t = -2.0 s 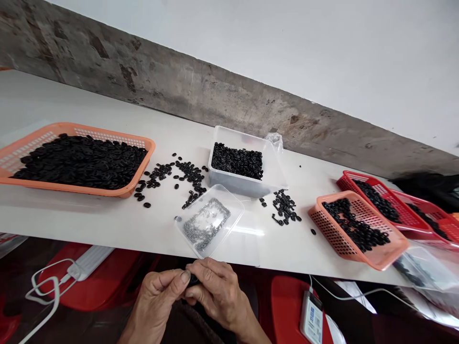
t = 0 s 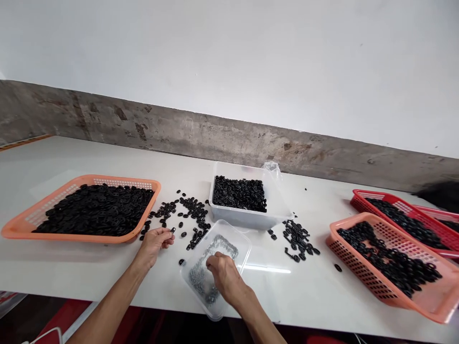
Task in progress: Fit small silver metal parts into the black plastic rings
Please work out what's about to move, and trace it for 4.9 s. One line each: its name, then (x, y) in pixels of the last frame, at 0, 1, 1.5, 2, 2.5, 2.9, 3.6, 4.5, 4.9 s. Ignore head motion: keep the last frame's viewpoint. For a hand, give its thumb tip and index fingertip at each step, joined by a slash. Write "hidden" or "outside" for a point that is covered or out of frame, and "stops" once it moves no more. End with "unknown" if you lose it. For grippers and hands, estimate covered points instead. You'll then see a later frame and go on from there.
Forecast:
small black plastic insert: (173, 230) (204, 301) (202, 318) (202, 324) (201, 326) (199, 325) (193, 321) (144, 281) (140, 288)
left hand: (174, 228)/(174, 231) (211, 302)/(210, 320) (201, 315)/(209, 338) (203, 321)/outside (203, 323)/outside (198, 320)/outside (195, 322)/outside (145, 278)/(153, 276) (142, 282)/(149, 281)
right hand: (215, 266)/(209, 276) (207, 292)/(202, 299) (221, 303)/(217, 307) (209, 311)/(205, 316) (206, 312)/(203, 317) (203, 316)/(200, 319) (199, 321)/(193, 332) (178, 225)/(180, 221) (173, 229)/(175, 224)

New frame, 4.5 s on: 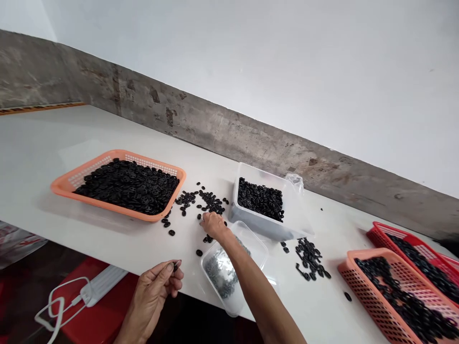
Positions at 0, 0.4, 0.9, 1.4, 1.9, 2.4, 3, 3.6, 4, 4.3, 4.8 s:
small black plastic insert: (175, 267) (172, 272) (194, 302) (230, 336) outside (226, 342) (226, 342) outside outside (226, 342) (225, 337)
black plastic oval ring: hidden (198, 224) (219, 300) (254, 336) outside (244, 341) (240, 343) outside outside (230, 341) (228, 338)
left hand: (178, 264)/(182, 263) (175, 267)/(178, 267) (197, 296)/(199, 297) (237, 327)/outside (237, 334)/outside (228, 332)/outside (231, 331)/outside (230, 331)/outside (228, 335)/outside (228, 333)/outside (230, 332)/(228, 334)
right hand: (200, 218)/(202, 214) (195, 221)/(196, 217) (217, 309)/(212, 287) outside/(243, 320) outside/(241, 332) (243, 342)/(235, 334) outside/(233, 329) outside/(225, 334) outside/(222, 329) outside/(219, 324) (234, 340)/(218, 320)

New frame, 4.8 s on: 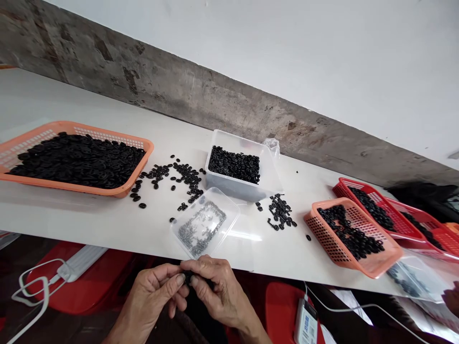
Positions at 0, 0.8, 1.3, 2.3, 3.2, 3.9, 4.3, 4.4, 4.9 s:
black plastic oval ring: (189, 278) (186, 273) (188, 272) (188, 276) (187, 285) (185, 288) (183, 284) (183, 284) (186, 281)
left hand: (190, 273)/(191, 276) (189, 273)/(190, 277) (188, 271)/(186, 278) (182, 273)/(183, 296) (184, 272)/(186, 287) (179, 274)/(186, 281) (177, 282)/(182, 280) (176, 279)/(182, 277) (178, 270)/(183, 282)
right hand: (193, 279)/(178, 266) (192, 274)/(179, 265) (185, 284)/(179, 261) (190, 284)/(188, 281) (190, 279)/(192, 280) (189, 281)/(190, 281) (187, 277)/(190, 281) (187, 278)/(190, 281) (190, 276)/(192, 277)

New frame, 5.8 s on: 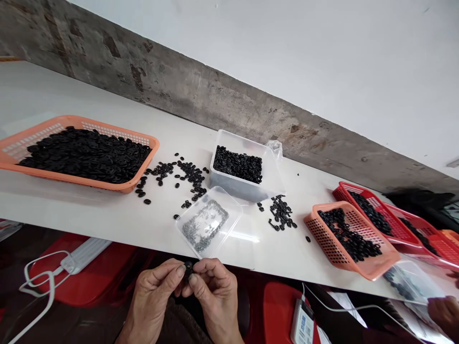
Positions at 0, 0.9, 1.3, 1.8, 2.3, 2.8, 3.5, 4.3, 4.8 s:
small black plastic insert: (189, 268) (191, 279) (196, 280) (193, 283) (191, 283) (190, 282) (188, 274) (188, 280) (154, 227)
black plastic oval ring: (189, 273) (192, 281) (197, 281) (194, 284) (192, 284) (191, 282) (189, 275) (188, 281) (154, 228)
left hand: (185, 267)/(186, 288) (189, 272)/(191, 296) (194, 273)/(200, 289) (193, 275)/(196, 293) (191, 277)/(194, 294) (188, 276)/(193, 291) (186, 272)/(191, 287) (175, 272)/(186, 301) (152, 223)/(157, 235)
right hand: (191, 274)/(194, 273) (195, 292)/(187, 266) (202, 291)/(182, 268) (198, 295)/(183, 271) (196, 294)/(182, 272) (194, 290)/(179, 272) (192, 281)/(176, 267) (196, 286)/(178, 273) (188, 275)/(185, 254)

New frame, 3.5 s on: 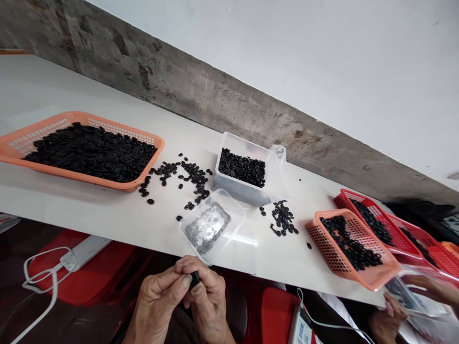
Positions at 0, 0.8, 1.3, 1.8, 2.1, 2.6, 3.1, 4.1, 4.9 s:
small black plastic insert: (194, 280) (194, 286) (159, 230) hidden hidden hidden hidden hidden hidden
black plastic oval ring: (194, 281) (194, 287) (159, 230) hidden hidden hidden hidden hidden hidden
small black plastic insert: hidden hidden hidden hidden hidden hidden (180, 176) (211, 215) (195, 228)
left hand: (192, 277)/(196, 293) (180, 277)/(191, 307) (157, 225)/(161, 237) (144, 173)/(147, 170) (173, 182)/(172, 176) (180, 182)/(180, 176) (185, 179)/(183, 177) (212, 217)/(214, 215) (197, 227)/(193, 226)
right hand: (199, 288)/(182, 272) (202, 292)/(184, 278) (193, 280)/(189, 258) (197, 252)/(190, 251) (207, 214)/(202, 220) (208, 233)/(198, 223) (212, 231)/(206, 233) (212, 215)/(209, 220) (201, 225)/(203, 227)

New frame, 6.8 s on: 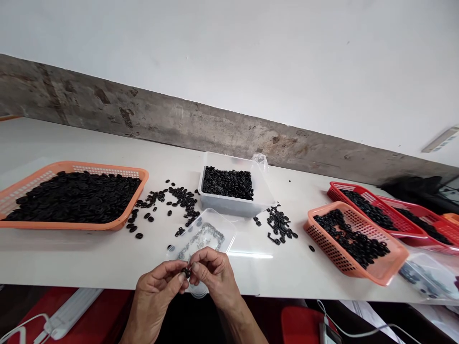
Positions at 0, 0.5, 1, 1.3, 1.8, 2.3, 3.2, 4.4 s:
small black plastic insert: (188, 272) (185, 277) (185, 279) (185, 276) (183, 277) (183, 281) (180, 283) (102, 275)
left hand: (187, 272)/(186, 265) (186, 277)/(187, 267) (185, 276)/(184, 258) (185, 272)/(183, 254) (184, 272)/(183, 272) (186, 283)/(186, 281) (185, 284)/(186, 284) (103, 274)/(105, 271)
right hand: (193, 263)/(190, 266) (189, 268)/(188, 272) (188, 271)/(188, 278) (190, 269)/(188, 277) (188, 271)/(186, 276) (189, 279)/(184, 284) (186, 282)/(179, 290) (140, 215)/(143, 213)

